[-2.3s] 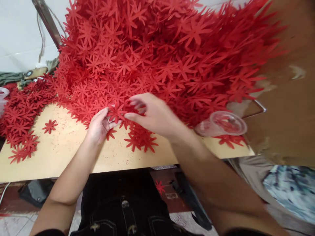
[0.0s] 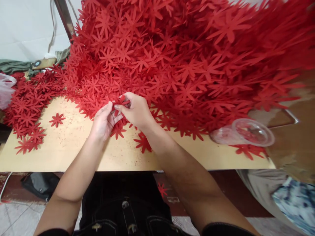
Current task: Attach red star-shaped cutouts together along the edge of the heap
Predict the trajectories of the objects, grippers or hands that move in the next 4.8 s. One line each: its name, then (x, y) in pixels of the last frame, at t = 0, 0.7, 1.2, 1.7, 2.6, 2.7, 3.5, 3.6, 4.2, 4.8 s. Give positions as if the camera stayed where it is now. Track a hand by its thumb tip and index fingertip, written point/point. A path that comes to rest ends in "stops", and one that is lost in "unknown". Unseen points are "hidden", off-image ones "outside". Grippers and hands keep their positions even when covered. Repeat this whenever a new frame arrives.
stack of red star cutouts: (117, 107) (112, 104) (123, 107) (120, 106) (117, 107) (118, 108) (117, 108) (117, 109) (135, 103) (129, 109)
left hand: (113, 101)/(118, 103) (112, 104)/(110, 105) (123, 105)/(118, 108) (122, 104)/(115, 107) (115, 102)/(112, 104) (112, 100)/(108, 103) (113, 99)/(111, 111) (113, 99)/(112, 110) (111, 100)/(104, 99) (132, 112)/(129, 102)
right hand: (114, 106)/(117, 104) (135, 84)/(129, 88) (119, 98)/(130, 103) (122, 100)/(124, 107) (116, 112)/(125, 113) (118, 113)/(127, 112) (113, 107)/(122, 106) (113, 106)/(121, 106) (123, 104)/(131, 100) (131, 101)/(129, 105)

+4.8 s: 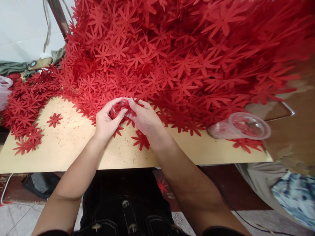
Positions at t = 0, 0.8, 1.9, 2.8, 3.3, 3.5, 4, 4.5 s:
stack of red star cutouts: (125, 107) (116, 107) (129, 102) (134, 97) (124, 108) (122, 106) (125, 107) (123, 107)
left hand: (127, 110)/(124, 100) (107, 101)/(104, 104) (106, 96)/(104, 104) (115, 101)/(113, 98) (123, 106)/(122, 102) (119, 104)/(119, 102) (124, 106)/(121, 105) (122, 104)/(118, 109)
right hand: (126, 98)/(124, 103) (121, 108)/(126, 112) (132, 94)/(132, 106) (126, 94)/(126, 98) (123, 96)/(125, 115) (122, 99)/(123, 117) (116, 110)/(117, 114) (114, 106)/(121, 116)

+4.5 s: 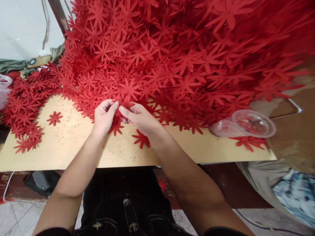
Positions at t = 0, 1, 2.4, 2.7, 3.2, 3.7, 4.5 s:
stack of red star cutouts: (123, 104) (119, 108) (133, 109) (124, 109) (131, 109) (126, 110) (132, 110)
left hand: (122, 102)/(118, 107) (115, 97)/(112, 105) (131, 107)/(131, 101) (116, 98)/(115, 102) (110, 97)/(101, 89) (119, 98)/(118, 102) (108, 96)/(102, 93)
right hand: (115, 104)/(122, 114) (116, 109)/(121, 118) (135, 94)/(136, 117) (121, 110)/(126, 116) (128, 106)/(133, 110) (125, 111)/(131, 114) (128, 111)/(134, 112)

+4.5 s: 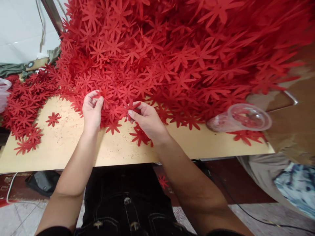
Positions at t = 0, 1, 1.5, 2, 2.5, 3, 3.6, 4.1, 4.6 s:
stack of red star cutouts: (128, 109) (130, 106) (130, 101) (123, 99) (126, 105) (126, 107) (118, 108) (128, 105) (126, 107)
left hand: (104, 96)/(98, 94) (120, 104)/(114, 98) (110, 98)/(107, 95) (110, 97)/(106, 94) (126, 104)/(125, 99) (105, 95)/(97, 90) (110, 98)/(109, 98) (128, 108)/(127, 100) (129, 107)/(127, 104)
right hand: (123, 110)/(130, 110) (129, 104)/(126, 108) (127, 94)/(135, 107) (123, 98)/(128, 106) (122, 96)/(129, 109) (120, 102)/(128, 110) (119, 109)/(124, 110) (126, 98)/(130, 111) (123, 101)/(127, 110)

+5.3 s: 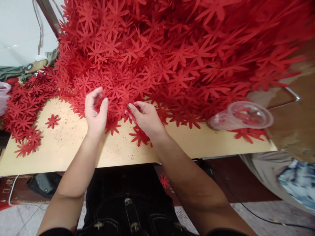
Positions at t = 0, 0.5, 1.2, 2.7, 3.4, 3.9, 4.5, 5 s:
stack of red star cutouts: (128, 109) (119, 107) (128, 103) (113, 105) (117, 105) (107, 100) (116, 101) (120, 104)
left hand: (111, 100)/(105, 92) (111, 98)/(112, 103) (116, 101)/(109, 101) (109, 98)/(108, 96) (117, 102)/(117, 101) (105, 99)/(100, 96) (121, 106)/(116, 97) (119, 104)/(118, 97)
right hand: (124, 104)/(128, 112) (121, 111)/(126, 111) (128, 99)/(132, 110) (115, 106)/(122, 109) (117, 103)/(123, 110) (125, 101)/(127, 100) (116, 97)/(123, 104) (119, 102)/(122, 106)

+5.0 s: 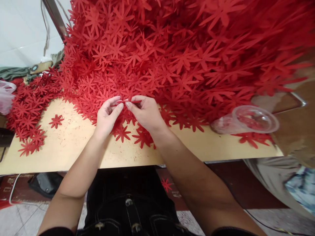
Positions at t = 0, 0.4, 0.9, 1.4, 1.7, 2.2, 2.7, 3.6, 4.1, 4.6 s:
stack of red star cutouts: (124, 105) (125, 105) (118, 103) (111, 97) (118, 102) (120, 106) (117, 103) (116, 98) hidden hidden
left hand: (124, 105)/(122, 99) (128, 108)/(124, 98) (111, 99)/(108, 103) (110, 99)/(103, 99) (118, 100)/(112, 99) (123, 103)/(115, 97) (118, 100)/(110, 98) (113, 97)/(110, 99) (82, 111)/(82, 105) (59, 122)/(60, 118)

